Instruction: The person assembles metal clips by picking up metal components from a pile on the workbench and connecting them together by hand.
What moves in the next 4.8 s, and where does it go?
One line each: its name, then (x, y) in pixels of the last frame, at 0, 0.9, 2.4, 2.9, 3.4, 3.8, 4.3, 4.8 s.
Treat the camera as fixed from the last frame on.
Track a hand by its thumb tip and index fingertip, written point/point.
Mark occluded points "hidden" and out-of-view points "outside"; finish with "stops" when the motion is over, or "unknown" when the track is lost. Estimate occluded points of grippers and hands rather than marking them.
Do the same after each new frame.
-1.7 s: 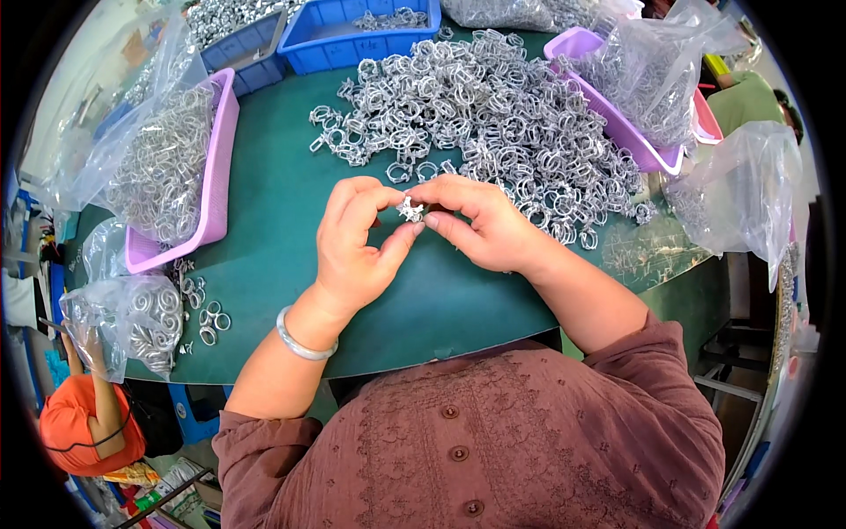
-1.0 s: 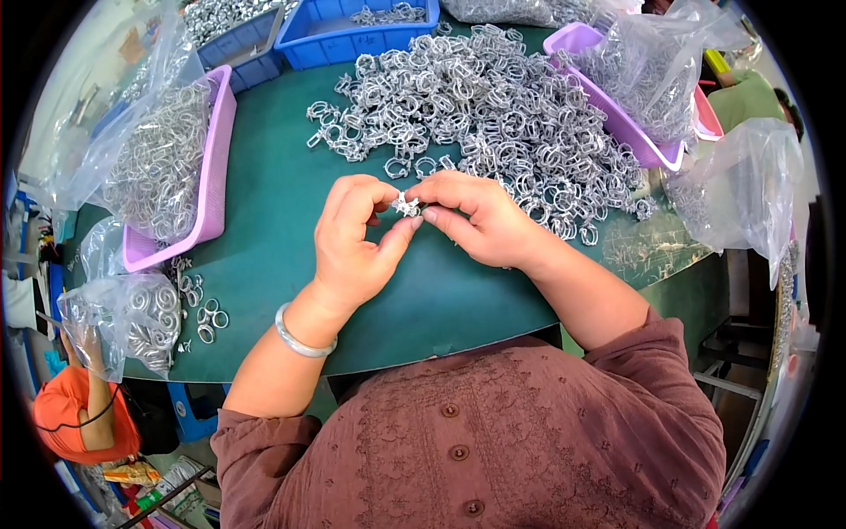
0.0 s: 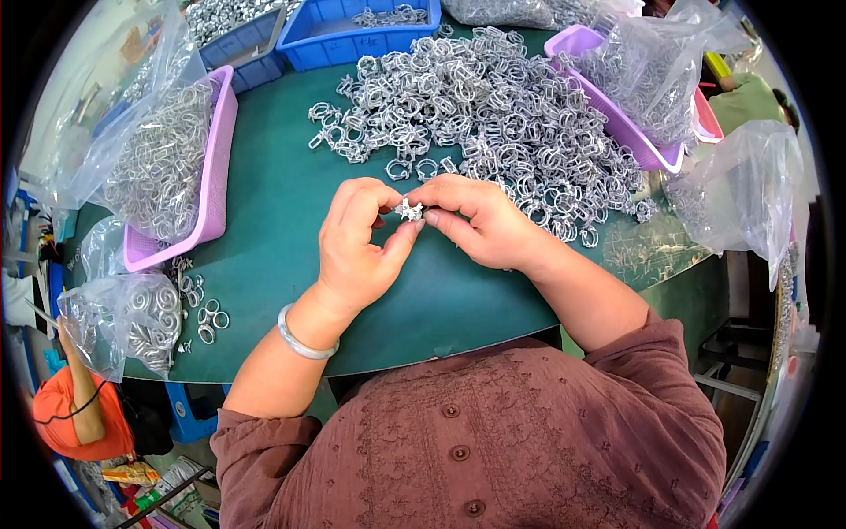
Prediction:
silver metal ring clip: (410, 210) (406, 205) (412, 202) (429, 198) (443, 192) (443, 191) (441, 198) (439, 200)
left hand: (409, 220)/(398, 201) (411, 220)/(394, 196) (410, 222)/(405, 184) (429, 218)/(426, 187) (436, 204)/(431, 188) (436, 207)/(433, 176) (431, 198)/(437, 191) (427, 194)/(433, 188)

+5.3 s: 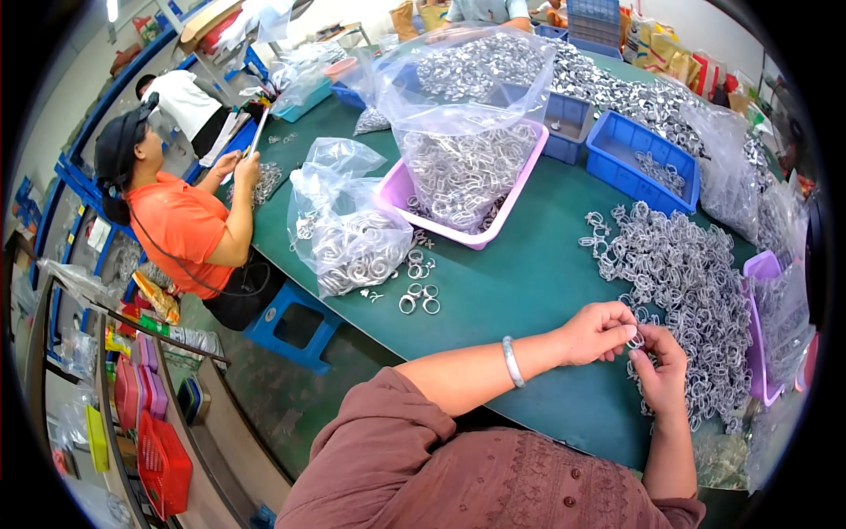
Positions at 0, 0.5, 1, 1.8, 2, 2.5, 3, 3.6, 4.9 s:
silver metal ring clip: (627, 301) (627, 301) (627, 301) (627, 301) (627, 301) (627, 301) (627, 301) (627, 301) (626, 326)
left hand: (633, 328)/(633, 332) (630, 337)/(638, 328) (614, 340)/(630, 314) (614, 338)/(635, 312) (612, 338)/(633, 312) (612, 339)/(633, 312) (615, 337)/(629, 316) (616, 324)/(623, 328) (613, 331)/(625, 322)

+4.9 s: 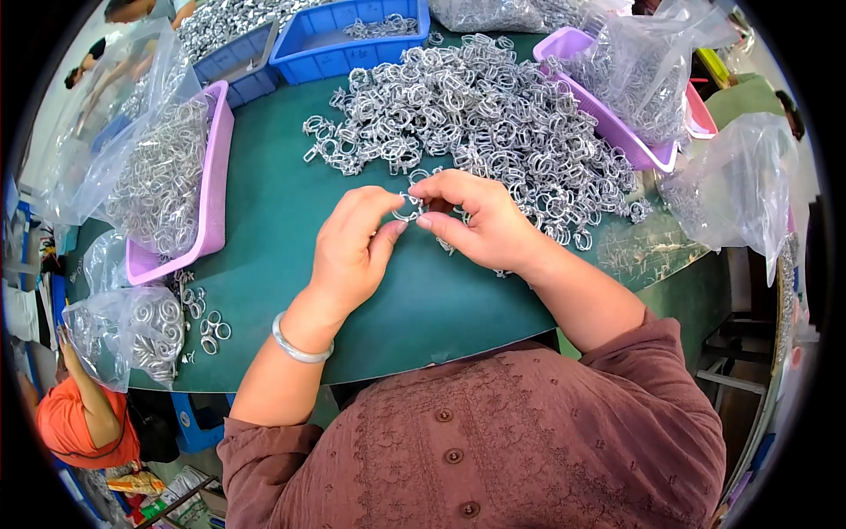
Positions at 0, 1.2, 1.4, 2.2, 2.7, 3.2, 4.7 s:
silver metal ring clip: hidden (359, 241) (359, 242) (344, 232) (356, 230) (359, 236) hidden
left hand: (395, 222)/(397, 206) (399, 227)/(392, 196) (397, 228)/(393, 200) (375, 223)/(374, 200) (395, 227)/(395, 210) (392, 223)/(391, 208) (375, 206)/(382, 196)
right hand: (424, 222)/(416, 198) (428, 221)/(413, 181) (426, 222)/(411, 181) (780, 161)/(793, 150) (742, 146)/(755, 123) (476, 166)/(469, 137) (410, 218)/(400, 212)

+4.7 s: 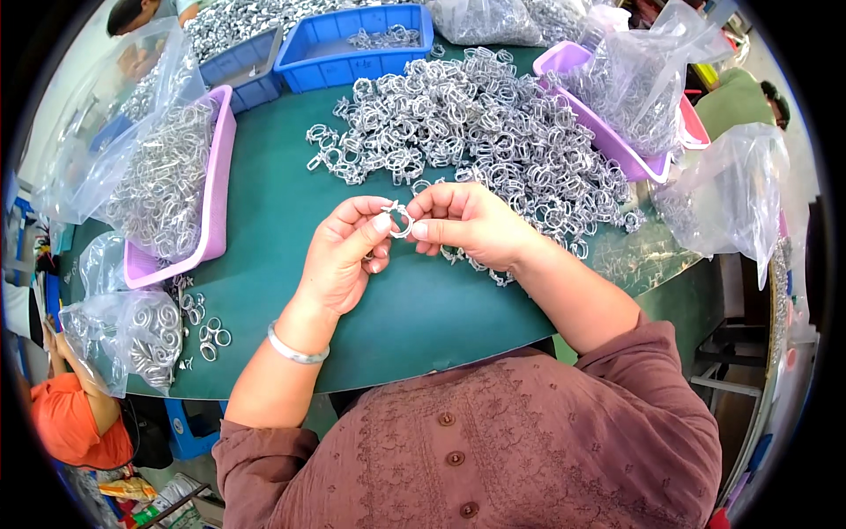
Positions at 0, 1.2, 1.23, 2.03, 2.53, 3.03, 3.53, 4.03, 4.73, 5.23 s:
silver metal ring clip: (452, 253) (452, 253) (452, 253) (400, 216) (403, 226) (408, 228) (407, 229) (411, 222) (414, 221) (404, 223)
left hand: (381, 215)/(388, 206) (389, 220)/(399, 215) (392, 222)/(401, 216) (409, 233)/(411, 223) (404, 238)/(393, 221) (405, 241)/(399, 221) (406, 243)/(397, 218) (403, 235)/(396, 222) (404, 240)/(401, 220) (403, 236)/(407, 216)
right hand: (416, 227)/(405, 221) (656, 176)/(666, 152) (599, 197)/(605, 171) (420, 246)/(415, 220) (420, 227)/(408, 212) (428, 228)/(413, 210) (427, 226)/(414, 220) (429, 231)/(418, 217) (432, 228)/(420, 197) (434, 223)/(423, 192)

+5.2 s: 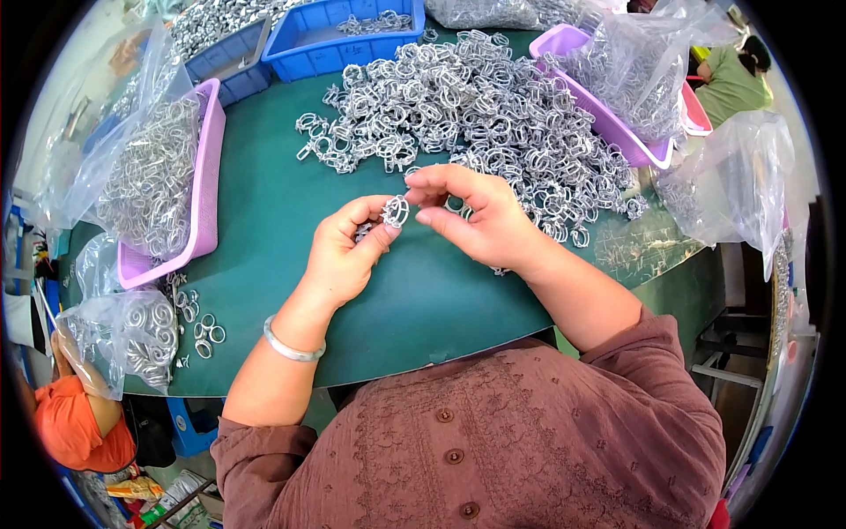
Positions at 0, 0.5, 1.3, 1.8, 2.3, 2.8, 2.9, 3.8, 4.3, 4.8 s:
silver metal ring clip: (362, 231) (360, 245) (363, 242) (364, 241) (372, 246) (377, 246) (379, 246) (377, 244) (362, 229) (361, 228)
silver metal ring clip: (395, 212) (364, 207) (364, 225) (372, 229) (380, 239) (385, 239) (385, 239) (383, 238) (367, 224) (367, 224)
silver metal ring clip: hidden (440, 174) (431, 181) (409, 192) (392, 215) (399, 214) (401, 215) (408, 202) stops
left hand: (395, 225)/(399, 205) (375, 219)/(387, 189) (364, 202)/(384, 188) (367, 200)/(386, 190) (371, 211)/(399, 196) (377, 216)/(402, 191) (379, 217)/(402, 190) (383, 215)/(396, 202) (392, 220)/(396, 206) (395, 224)/(395, 196)
right hand: (426, 212)/(414, 180) (452, 187)/(451, 170) (444, 194)/(444, 185) (429, 213)/(423, 205) (415, 239)/(413, 204) (414, 234)/(419, 206) (415, 232)/(419, 207) (426, 217)/(419, 202) (426, 218)/(423, 203) (425, 219)/(415, 180)

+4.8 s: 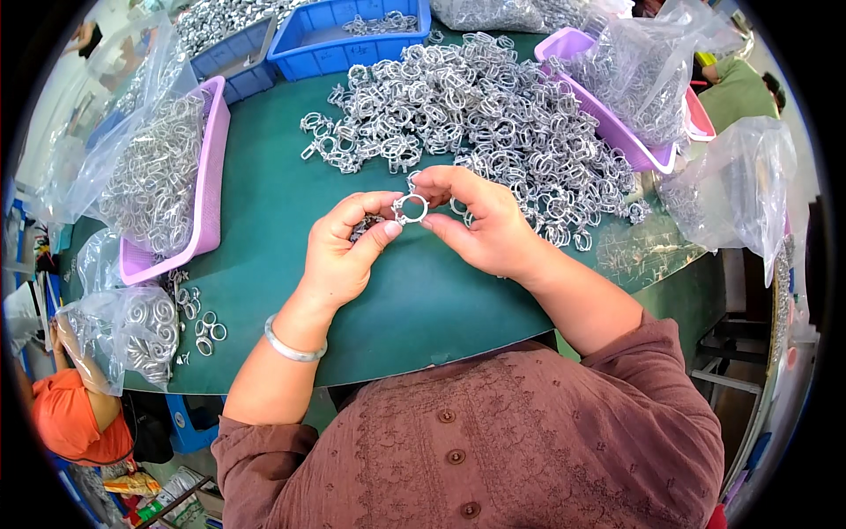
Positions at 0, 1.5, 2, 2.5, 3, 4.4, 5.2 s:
silver metal ring clip: (364, 229) (358, 234) (369, 238) (371, 243) (375, 245) (375, 246) (367, 236)
silver metal ring clip: (370, 225) (361, 227) (375, 238) (377, 239) (379, 240) (379, 242) (371, 234)
silver metal ring clip: (411, 208) (364, 222) (360, 219) (362, 218) (382, 235) (366, 221) (377, 231)
silver metal ring clip: (415, 179) (417, 186) (393, 201) (401, 208) (406, 210) (409, 214) (413, 215)
left hand: (398, 225)/(398, 197) (336, 189)/(367, 193) (386, 208)/(387, 201) (383, 210)/(386, 205) (377, 205)/(391, 207) (385, 213)/(392, 205) (405, 234)/(401, 222)
right hand: (428, 220)/(418, 182) (450, 213)/(428, 201) (428, 235)/(402, 223) (428, 219)/(419, 188) (427, 220)/(417, 196) (428, 223)/(419, 204) (432, 218)/(429, 204)

